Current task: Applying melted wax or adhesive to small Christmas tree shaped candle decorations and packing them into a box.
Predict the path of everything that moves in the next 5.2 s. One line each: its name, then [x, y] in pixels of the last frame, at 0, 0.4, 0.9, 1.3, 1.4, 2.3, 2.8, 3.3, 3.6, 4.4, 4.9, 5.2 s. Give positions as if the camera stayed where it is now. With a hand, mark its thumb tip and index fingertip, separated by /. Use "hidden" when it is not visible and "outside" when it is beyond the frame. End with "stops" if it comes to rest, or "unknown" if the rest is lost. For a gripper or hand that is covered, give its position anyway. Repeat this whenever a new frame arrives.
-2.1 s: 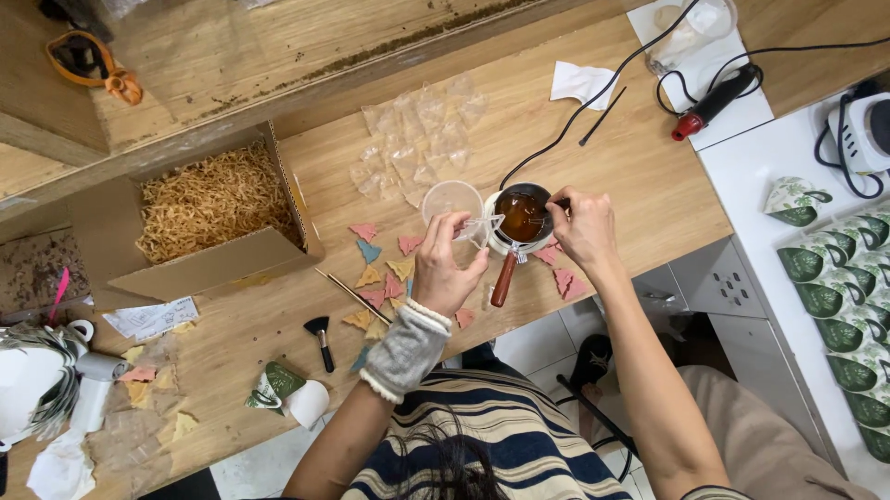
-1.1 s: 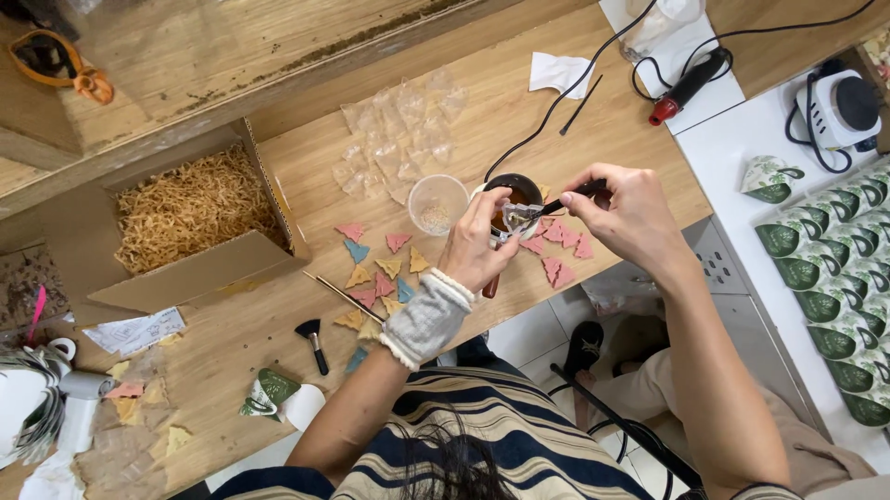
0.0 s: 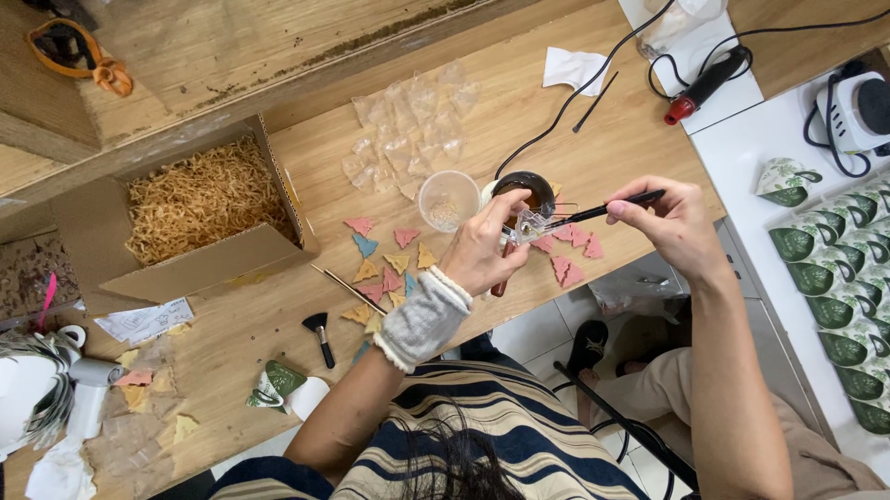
black tweezers: [606, 210] [600, 216] [599, 228] [598, 232] [597, 232] [603, 231] [586, 249] [590, 235] [590, 229] [631, 214] [594, 224] [611, 246]
clear plastic tree mold: [528, 226] [534, 235] [536, 236] [538, 237] [537, 237] [534, 231] [530, 225] [528, 224] [527, 224] [449, 230] [420, 311] [452, 293]
left hand: [524, 243]/[524, 189] [530, 250]/[533, 195] [528, 250]/[528, 192] [530, 252]/[530, 192] [530, 253]/[530, 192] [525, 251]/[524, 190] [522, 246]/[512, 184] [522, 245]/[513, 183] [520, 246]/[515, 181] [450, 254]/[425, 201] [433, 314]/[411, 277] [457, 309]/[444, 272]
right hand: [614, 206]/[612, 202] [606, 214]/[603, 209] [603, 235]/[602, 224] [597, 240]/[600, 227] [597, 240]/[598, 227] [599, 234]/[598, 229] [591, 246]/[589, 241] [600, 234]/[598, 229] [598, 228]/[594, 222] [650, 216]/[648, 208] [616, 222]/[610, 217] [636, 244]/[628, 241]

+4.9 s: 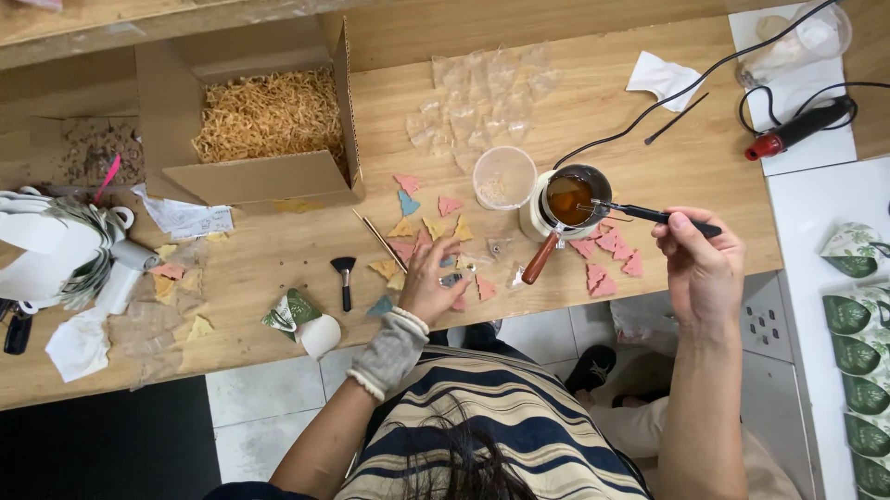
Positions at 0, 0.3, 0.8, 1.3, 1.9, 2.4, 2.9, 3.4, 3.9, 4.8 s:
black tweezers: [656, 217] [669, 244] [705, 267] [692, 254] [710, 212] [636, 176] [632, 180] [652, 177] [629, 180] [630, 192]
clear plastic tree mold: [453, 275] [483, 269] [501, 260] stops
clear plastic tree mold: hidden hidden hidden [425, 130] [419, 138] [412, 167] [432, 164] [455, 154] [416, 159] [400, 144]
left hand: [468, 278]/[456, 236] [489, 283]/[483, 244] [495, 271]/[488, 235] [436, 146]/[419, 126] [427, 152]/[417, 145] [423, 170]/[415, 159] [438, 181]/[425, 153] [458, 176]/[446, 147] [425, 173]/[412, 151] [485, 230]/[477, 207]
right hand: [680, 218]/[675, 212] [694, 246]/[688, 241] [728, 276]/[720, 269] [716, 268]/[707, 261] [731, 206]/[721, 205] [621, 167]/[630, 178] [610, 174]/[614, 187] [634, 164]/[636, 174] [619, 172]/[620, 172] [619, 184]/[617, 202]

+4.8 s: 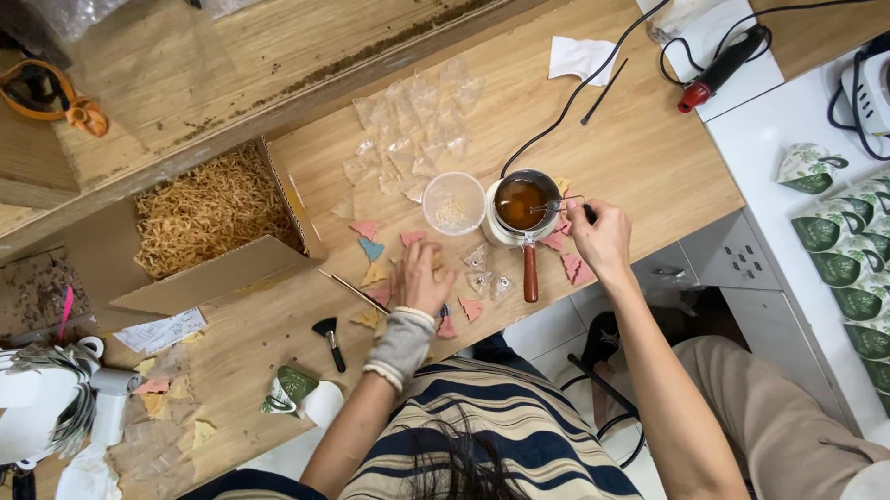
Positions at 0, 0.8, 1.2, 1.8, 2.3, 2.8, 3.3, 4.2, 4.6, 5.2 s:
black tweezers: [584, 210] [540, 297] [485, 335] [449, 378] [296, 396] [251, 336] [243, 344] stops
pale yellow wax tree: [203, 432] [203, 432] [203, 432] [203, 432] [203, 432] [203, 432] [216, 421] [247, 395] [250, 408] [257, 433]
left hand: [453, 271]/[439, 250] [361, 322]/[357, 331] [319, 432]/[316, 433] [320, 451]/[315, 451] [155, 484]/[112, 496] [164, 439]/[125, 454] [211, 393]/[175, 395] [251, 384]/[247, 384] [273, 385]/[295, 362] [224, 454]/[245, 426]
right hand: [571, 201]/[574, 216] [565, 259]/[527, 269] [495, 300]/[472, 311] [454, 350]/[440, 355] [307, 396]/[301, 387] [270, 343]/[258, 325] [279, 384]/[263, 358] [369, 343]/[356, 318] [337, 384]/[297, 359] [355, 309]/[366, 306]

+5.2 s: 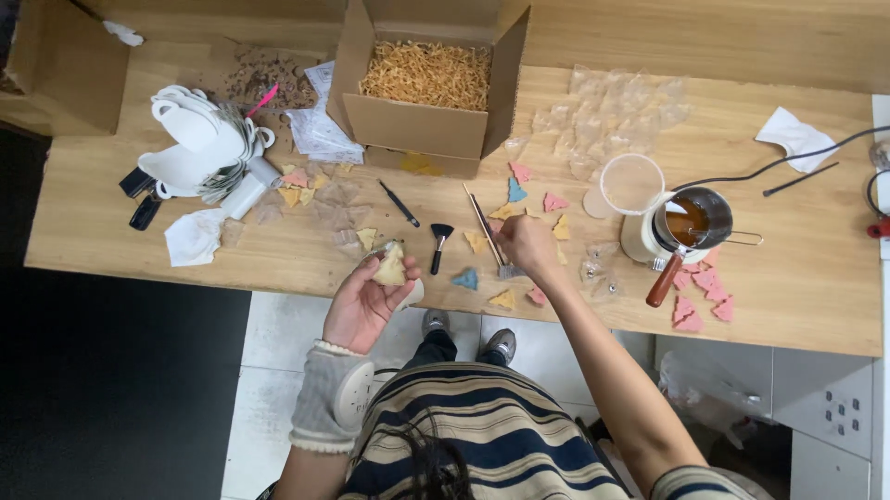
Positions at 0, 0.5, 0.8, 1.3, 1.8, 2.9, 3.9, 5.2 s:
green leaf-print paper gift box: [407, 287] [407, 287] [407, 287] [407, 287] [401, 258] [402, 261] [336, 170] [375, 140]
thin dark stick: [485, 225] [483, 214] [496, 205] [497, 202] [499, 200] [491, 213] hidden [491, 220]
left hand: [375, 261]/[396, 251] [367, 273]/[380, 254] [367, 266]/[380, 248] [370, 273]/[350, 259] [400, 271]/[375, 234] [396, 275]/[376, 234] [315, 170]/[316, 135] [360, 134]/[344, 108]
right hand: [497, 228]/[504, 232] [504, 242]/[502, 236] [496, 226]/[520, 235] [497, 235]/[499, 239] [512, 239]/[514, 239] [489, 258]/[504, 271] [433, 201]/[420, 194] [453, 86]/[451, 85]

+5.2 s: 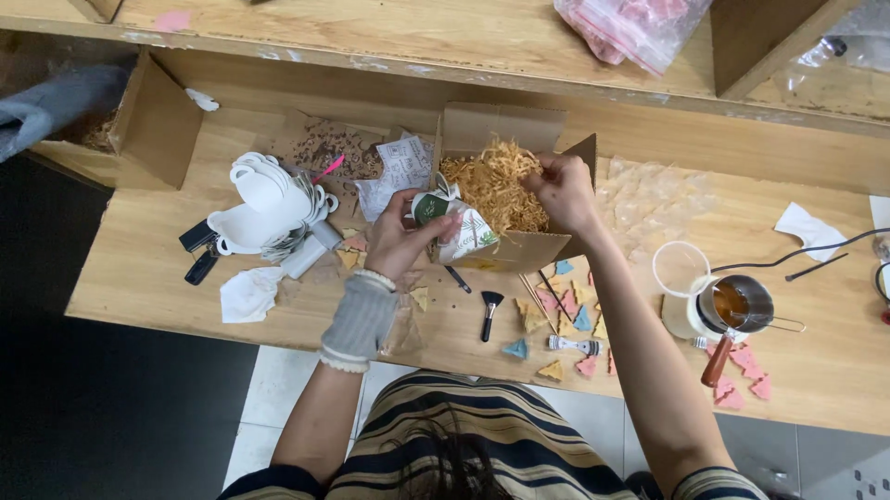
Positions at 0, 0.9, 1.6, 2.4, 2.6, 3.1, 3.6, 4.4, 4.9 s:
green leaf-print paper gift box: [453, 224] [375, 227] [381, 248] [441, 251] [461, 241] [488, 265] [490, 243] [492, 227] [492, 270]
cardboard box of shredded paper: [501, 192] [495, 197] [493, 184] [498, 227] [498, 227] [498, 227] [498, 227] [493, 243] [490, 238]
tuft of shredded paper: hidden hidden hidden [497, 233] [506, 211] [534, 182] [592, 136] [500, 286] [528, 226]
left hand: [445, 220]/[425, 195] [350, 228]/[356, 209] [354, 248]/[363, 232] [419, 244]/[419, 218] [449, 233]/[446, 211] [490, 249]/[506, 193] [485, 235]/[491, 220] [491, 229]/[460, 192] [493, 273]/[472, 202]
right hand: [527, 178]/[523, 176] [527, 257]/[519, 255] [499, 247]/[503, 248] [493, 241]/[504, 211] [515, 227]/[503, 216] [538, 188]/[533, 180] [595, 146]/[591, 146] [504, 323]/[506, 305] [546, 232]/[548, 226]

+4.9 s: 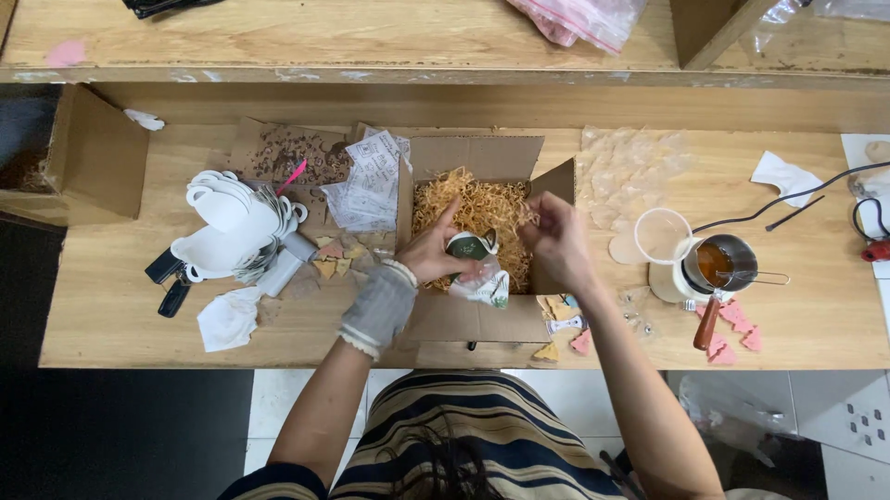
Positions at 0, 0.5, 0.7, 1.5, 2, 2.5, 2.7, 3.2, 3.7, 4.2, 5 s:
green leaf-print paper gift box: [477, 267] [480, 247] [479, 242] [473, 243] [474, 242] [472, 247] [474, 248] [475, 250] [470, 248] [473, 254] [413, 226]
tuft of shredded paper: [509, 218] [497, 212] [487, 245] [486, 229] [479, 228] hidden hidden hidden hidden hidden hidden
left hand: [479, 270]/[449, 197] [490, 253]/[477, 192] [479, 240]/[464, 188] [477, 233]/[453, 190] [475, 233]/[452, 190] [475, 238]/[461, 205] [476, 240]/[460, 201] [478, 238]/[464, 194] [471, 234]/[449, 194] [471, 234]/[458, 202] [409, 229]/[390, 200]
right hand: [529, 222]/[529, 216] [520, 219]/[507, 214] [505, 259]/[492, 252] [500, 275]/[482, 241] [496, 237]/[495, 227] [500, 249]/[483, 228] [488, 254]/[496, 203] [483, 239]/[478, 224] [492, 251]/[482, 233] [490, 265]/[483, 180] [490, 306]/[492, 308]

